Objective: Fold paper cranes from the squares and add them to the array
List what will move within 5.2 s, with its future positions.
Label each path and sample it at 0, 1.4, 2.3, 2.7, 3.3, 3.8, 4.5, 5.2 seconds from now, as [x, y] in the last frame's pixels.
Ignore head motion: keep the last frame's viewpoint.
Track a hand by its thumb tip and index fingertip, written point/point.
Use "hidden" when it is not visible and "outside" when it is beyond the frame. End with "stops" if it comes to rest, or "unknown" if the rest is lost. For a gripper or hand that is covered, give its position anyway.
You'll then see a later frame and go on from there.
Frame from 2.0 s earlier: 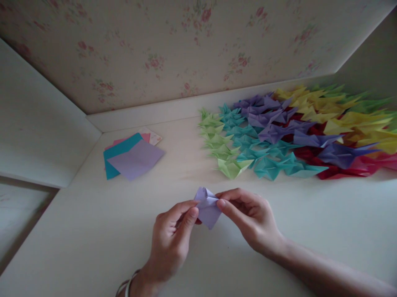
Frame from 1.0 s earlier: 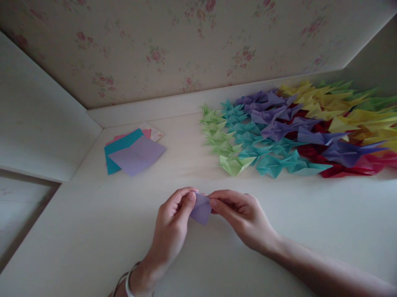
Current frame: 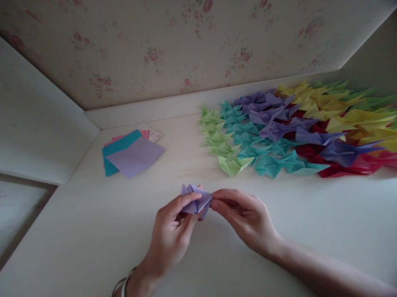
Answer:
purple folded origami piece: [197, 201] [201, 198] [205, 205] [205, 213] [203, 219] [201, 216] [206, 205] [209, 214]
left hand: [199, 207]/[203, 197] [191, 201]/[192, 201] [200, 203]/[206, 193] [203, 201]/[206, 198] [201, 199]/[202, 206] [200, 197]/[200, 201] [204, 206]/[211, 210] [209, 211]/[216, 222]
right hand: [213, 205]/[209, 201] [211, 200]/[211, 202] [209, 199]/[207, 203] [206, 204]/[204, 210] [202, 209]/[200, 207] [207, 203]/[200, 198] [213, 201]/[210, 210] [216, 208]/[208, 215]

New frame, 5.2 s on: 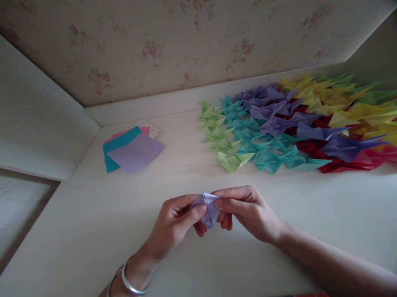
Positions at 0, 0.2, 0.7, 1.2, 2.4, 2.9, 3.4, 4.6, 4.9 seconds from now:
purple folded origami piece: [208, 209] [202, 204] [204, 206] [202, 208] [210, 211] [206, 200] [203, 197] [210, 201] [211, 203]
left hand: [208, 206]/[215, 216] [206, 199]/[210, 214] [207, 200]/[212, 211] [206, 203]/[212, 211] [203, 215]/[204, 207] [199, 200]/[208, 199] [204, 198]/[210, 203] [205, 201]/[207, 203] [206, 201]/[209, 207]
right hand: [215, 203]/[207, 209] [210, 201]/[202, 209] [207, 201]/[202, 205] [208, 202]/[202, 201] [221, 202]/[217, 201] [213, 200]/[209, 203] [207, 200]/[208, 210] [201, 207]/[206, 213] [203, 206]/[208, 215]

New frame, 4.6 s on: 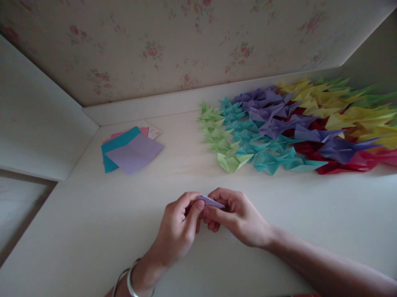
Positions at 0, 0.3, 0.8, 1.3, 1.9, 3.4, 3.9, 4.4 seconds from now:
purple folded origami piece: [210, 202] [211, 204] [201, 188] [204, 196] [205, 201] [211, 191] [293, 134] [286, 140]
left hand: [204, 202]/[206, 204] [205, 202]/[208, 208] [195, 195]/[195, 186] [199, 196]/[206, 193] [197, 195]/[201, 199] unknown
right hand: [201, 208]/[205, 214] [203, 207]/[208, 216] [212, 196]/[204, 187] [211, 199]/[204, 196] [212, 194]/[208, 197] [231, 186]/[223, 191] [327, 125]/[307, 134] [310, 134]/[296, 138]

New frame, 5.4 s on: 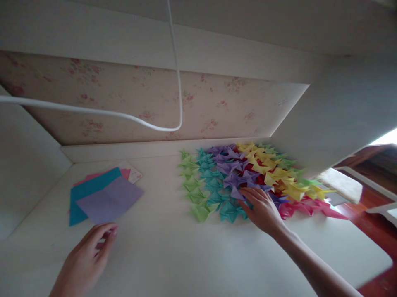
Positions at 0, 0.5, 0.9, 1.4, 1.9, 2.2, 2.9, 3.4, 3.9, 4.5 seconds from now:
purple paper square: [110, 200] [110, 200] [110, 200] [110, 200] [109, 206] [117, 217] [144, 244] [172, 246] [177, 256] [171, 256]
left hand: [116, 232]/[116, 230] [118, 237]/[118, 235] [116, 237]/[116, 235] [120, 231]/[117, 218] [122, 230]/[125, 227] [129, 245]/[133, 234] [111, 264]/[111, 250] [146, 233]/[149, 223] [169, 248]/[174, 250] [155, 241]/[152, 268]
right hand: [239, 199]/[238, 191] [238, 201]/[234, 198] [236, 200]/[235, 196] [236, 202]/[238, 191] [238, 222]/[235, 215] [212, 250]/[205, 248] [161, 230]/[160, 217] [194, 226]/[192, 218] [183, 246]/[181, 239] [175, 265]/[173, 256]

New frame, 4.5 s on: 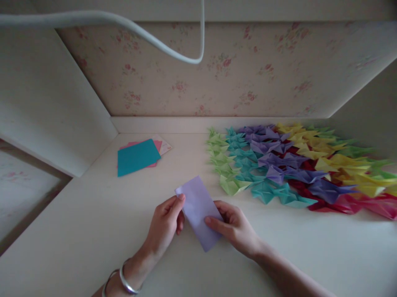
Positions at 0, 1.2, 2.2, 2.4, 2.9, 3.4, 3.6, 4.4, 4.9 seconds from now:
purple paper square: [200, 212] [226, 220] [223, 201] [216, 197] [196, 198] [203, 222] [209, 209] [206, 197] [207, 200]
left hand: [186, 196]/[183, 218] [213, 232]/[204, 251] [202, 219]/[206, 215] [198, 215]/[201, 211] [193, 205]/[192, 201] [193, 211]/[195, 211] [187, 212]/[193, 204] [199, 213]/[202, 224] [199, 213]/[199, 228]
right hand: [205, 219]/[201, 214] [220, 206]/[224, 202] [211, 212]/[199, 219] [217, 200]/[205, 203] [210, 215]/[199, 238] [212, 224]/[204, 215] [217, 214]/[206, 207] [216, 208]/[212, 218] [215, 207]/[217, 222]

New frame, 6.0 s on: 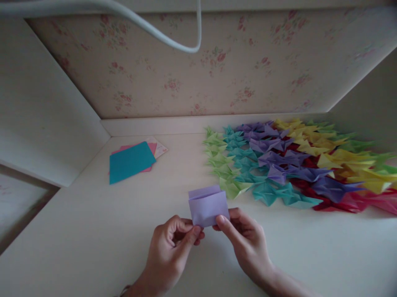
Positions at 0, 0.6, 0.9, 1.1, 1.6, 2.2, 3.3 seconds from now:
purple paper square: [209, 207] [207, 208] [201, 219] [202, 215] [207, 219] [204, 220] [198, 212]
left hand: [199, 227]/[198, 238] [199, 224]/[192, 228] [189, 213]/[191, 208] [192, 216]/[196, 206] [197, 219]/[200, 224] [193, 218]/[192, 235] [185, 213]/[186, 228]
right hand: [218, 218]/[218, 227] [216, 214]/[223, 213] [209, 220]/[214, 210] [214, 214]/[220, 204] [221, 203]/[224, 202] [214, 207]/[214, 226] [201, 229]/[201, 249]

